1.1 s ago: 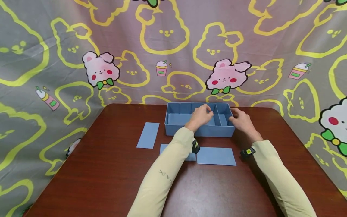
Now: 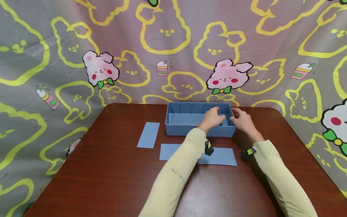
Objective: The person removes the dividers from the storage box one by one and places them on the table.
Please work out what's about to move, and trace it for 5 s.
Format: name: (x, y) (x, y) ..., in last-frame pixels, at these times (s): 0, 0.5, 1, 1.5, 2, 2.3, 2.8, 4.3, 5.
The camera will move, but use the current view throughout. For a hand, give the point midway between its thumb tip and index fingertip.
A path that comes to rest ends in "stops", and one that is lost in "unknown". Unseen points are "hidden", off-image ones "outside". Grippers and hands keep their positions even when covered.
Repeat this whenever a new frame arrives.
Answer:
blue plastic divider: (219, 113) (219, 113) (219, 113) (219, 113) (219, 113) (219, 112) (219, 111) (218, 109) (211, 105)
left hand: (222, 112) (223, 114) (224, 115) (221, 115) (222, 113) (222, 112) (223, 111) (221, 109) (210, 101)

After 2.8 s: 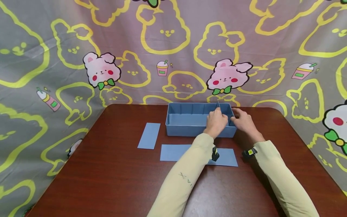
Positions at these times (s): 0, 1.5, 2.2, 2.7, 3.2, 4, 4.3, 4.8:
blue plastic divider: (220, 111) (218, 109) (211, 105) (201, 105) (194, 106) (181, 102) (176, 103) (167, 105)
left hand: (223, 111) (222, 108) (210, 101) (199, 100) (192, 100) (178, 97) (173, 97) (163, 100)

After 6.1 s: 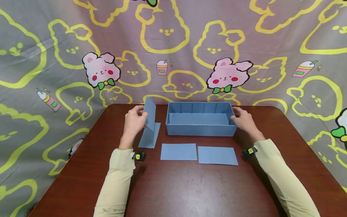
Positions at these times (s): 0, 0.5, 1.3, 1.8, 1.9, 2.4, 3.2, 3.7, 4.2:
blue plastic divider: (150, 114) (144, 115) (136, 117) (135, 120) (135, 120) (135, 124) (135, 127) stops
left hand: (145, 109) (138, 111) (130, 116) (128, 119) (127, 120) (127, 123) (127, 129) (125, 134) (125, 132)

